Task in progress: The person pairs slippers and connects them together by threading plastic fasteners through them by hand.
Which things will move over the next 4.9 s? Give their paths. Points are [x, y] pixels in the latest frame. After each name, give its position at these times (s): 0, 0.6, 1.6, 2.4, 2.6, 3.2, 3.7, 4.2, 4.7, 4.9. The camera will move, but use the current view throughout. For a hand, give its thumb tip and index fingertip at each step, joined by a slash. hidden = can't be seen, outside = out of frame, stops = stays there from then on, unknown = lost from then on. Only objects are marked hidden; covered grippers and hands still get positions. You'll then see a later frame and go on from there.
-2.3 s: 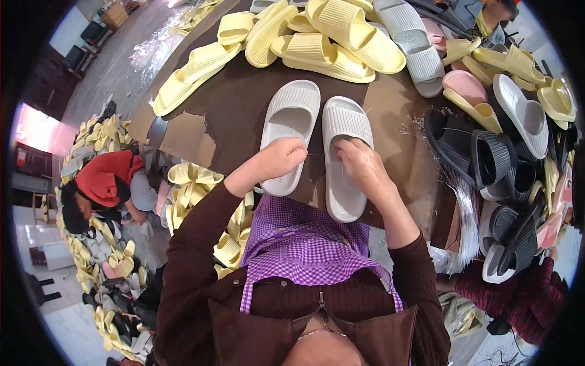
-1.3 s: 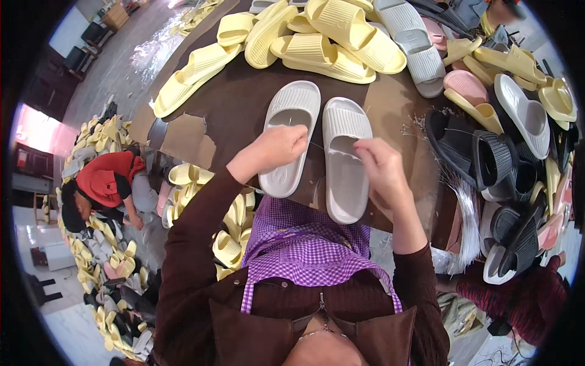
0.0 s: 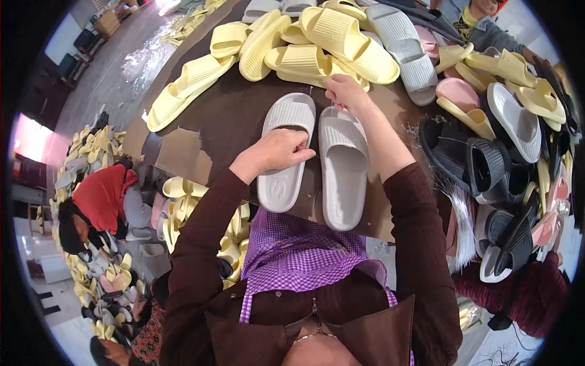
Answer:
light grey slipper: [287, 146] [290, 150] [299, 183] [299, 183] [299, 183] [299, 183] [299, 183] [299, 183] [297, 169] [303, 134]
light grey slipper: [344, 167] [344, 167] [344, 167] [344, 167] [344, 167] [344, 167] [344, 167] [344, 167] [344, 190] [352, 158]
thin clear plastic fastener: [318, 137] [317, 142] [350, 115] [354, 116] [353, 117] [351, 121] [352, 118] hidden hidden hidden
left hand: [310, 154]/[298, 149] [307, 141]/[305, 133] [344, 115]/[345, 115] [349, 115]/[350, 116] [350, 115]/[350, 117] [349, 121]/[350, 124] [345, 119]/[346, 118] [240, 207]/[238, 215] [267, 223]/[264, 207] [287, 208]/[284, 197]
right hand: [325, 84]/[325, 90] [333, 85]/[332, 93] [358, 118]/[355, 114] [356, 123]/[353, 120] [355, 125]/[353, 121] [352, 128]/[352, 123] [358, 126]/[359, 120] [359, 244]/[354, 243] [341, 229]/[337, 233] [340, 209]/[334, 206]

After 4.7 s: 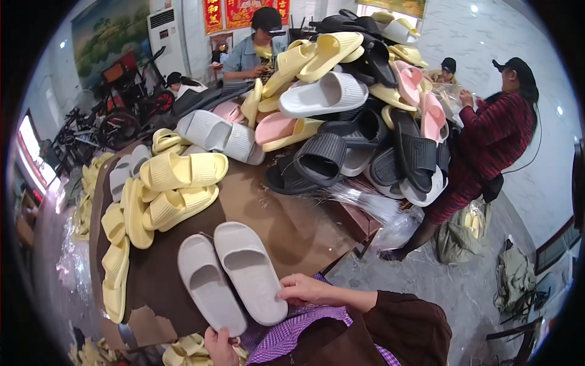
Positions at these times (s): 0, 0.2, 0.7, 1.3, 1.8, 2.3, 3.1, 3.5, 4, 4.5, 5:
light grey slipper: [209, 285] [191, 262] [200, 217] [372, 21] [380, 36] [393, 45] [382, 45] stops
light grey slipper: [250, 272] [233, 249] [244, 203] [402, 22] [397, 37] [401, 38] [396, 42] stops
yellow ribbed slipper: [170, 172] [170, 172] [170, 172] [170, 172] [170, 172] [170, 172] [170, 172] [176, 163] [178, 164] [160, 198] [184, 255]
yellow ribbed slipper: [203, 168] [203, 168] [203, 168] [203, 168] [203, 168] [203, 168] [203, 168] [209, 162] [212, 162] [207, 185] [227, 235]
left hand: [231, 330]/[222, 322] [233, 312]/[227, 306] [240, 293]/[237, 284] [223, 293]/[218, 284] [222, 299]/[217, 291] [228, 295]/[223, 287] [229, 295]/[222, 288] [229, 294]/[223, 284] [228, 295]/[222, 286] [179, 279]/[179, 271] [165, 280]/[173, 276]
right hand: [276, 294]/[280, 299] [260, 285]/[258, 285] [268, 256]/[257, 240] [408, 32]/[401, 34] [392, 50]/[394, 47] [415, 52]/[415, 50] [281, 46]/[277, 41] [215, 160]/[222, 162] [232, 160]/[242, 159] [233, 183]/[232, 185] [255, 230]/[252, 230]

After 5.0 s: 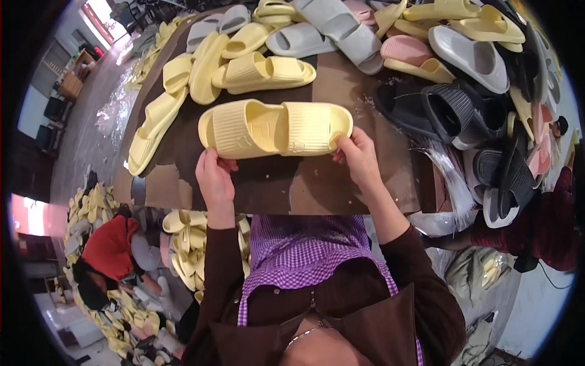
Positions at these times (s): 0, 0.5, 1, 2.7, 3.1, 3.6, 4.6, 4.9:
yellow ribbed slipper: [247, 128] [183, 137] [259, 156] stops
yellow ribbed slipper: [306, 128] [319, 140] [337, 148] stops
thin clear plastic fastener: hidden hidden hidden [399, 174] [401, 175] [384, 175] [315, 202] [314, 215]
left hand: [211, 147]/[221, 146] [141, 168]/[147, 162] [212, 122]/[211, 115] [392, 179]/[399, 165] [394, 178]/[397, 172] [355, 179]/[356, 177] [298, 215]/[298, 210] [301, 222]/[304, 215]
right hand: [339, 138]/[334, 137] [371, 135]/[365, 131] [351, 126]/[355, 119] [406, 167]/[403, 169] [417, 169]/[411, 168] [434, 164]/[422, 155] [328, 188]/[321, 177] [326, 198]/[319, 190]

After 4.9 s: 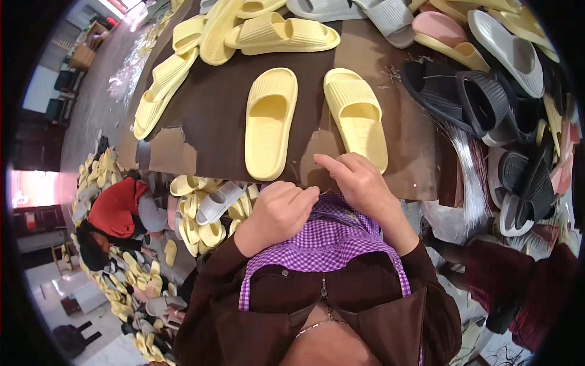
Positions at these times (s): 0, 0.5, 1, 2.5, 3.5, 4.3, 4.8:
yellow ribbed slipper: [356, 120] [356, 120] [356, 120] [356, 121] [329, 113] stops
thin clear plastic fastener: [324, 190] [329, 201] [327, 138] [313, 122] [308, 115] [304, 109] [303, 102]
left hand: [309, 197]/[313, 190] [292, 201]/[296, 193] [299, 152]/[301, 148] [290, 121]/[288, 119] [293, 118]/[293, 115] [287, 108]/[286, 109] [276, 102]/[275, 87]
right hand: [340, 173]/[332, 164] [368, 181]/[363, 175] [361, 135]/[356, 129] [352, 74]/[360, 75] [257, 65]/[262, 64] [267, 74]/[277, 76] [294, 46]/[294, 52]

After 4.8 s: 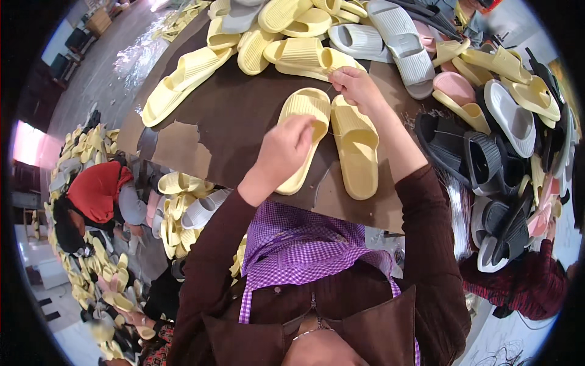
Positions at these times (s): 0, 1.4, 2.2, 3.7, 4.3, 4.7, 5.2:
yellow ribbed slipper: [303, 137] [307, 165] stops
thin clear plastic fastener: [331, 133] [355, 105] [353, 110] [354, 113] [353, 113] [353, 114] [356, 108]
left hand: [312, 128]/[314, 114] [351, 103]/[353, 106] [349, 109]/[351, 112] [351, 115]/[348, 119] [349, 110]/[349, 115] [350, 113]/[350, 117] [350, 110]/[350, 111]
right hand: [332, 77]/[330, 83] [364, 105]/[355, 101] [355, 115]/[353, 110] [360, 119]/[359, 116] [356, 119]/[357, 116] [356, 120]/[357, 118] [358, 116]/[359, 113]

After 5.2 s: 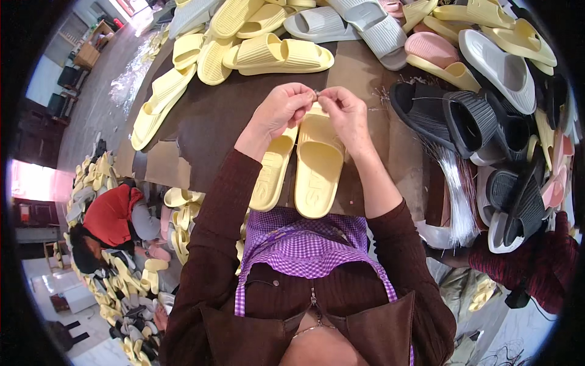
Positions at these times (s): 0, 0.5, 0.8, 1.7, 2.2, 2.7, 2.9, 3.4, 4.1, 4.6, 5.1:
yellow ribbed slipper: [272, 161] [272, 153] [283, 147] [283, 107] hidden hidden hidden hidden hidden hidden hidden
yellow ribbed slipper: [319, 161] [320, 160] [326, 140] [316, 125] hidden hidden hidden hidden hidden hidden hidden
nested pair of yellow slippers: [279, 56] [279, 56] [279, 56] [279, 56] [279, 56] [279, 56] [279, 56] [279, 56] [279, 67] [319, 121] [324, 127]
left hand: [310, 97]/[312, 98] [248, 166]/[242, 150] [264, 166]/[256, 144] [290, 152]/[286, 128] [282, 140]/[285, 135] [283, 144]/[287, 139] [284, 142]/[288, 136] [277, 126]/[278, 118] [262, 61]/[241, 47] [310, 106]/[325, 72] [326, 199]/[312, 168]
right hand: [322, 101]/[323, 98] [340, 186]/[344, 170] [334, 165]/[347, 144] [322, 158]/[322, 146] unknown

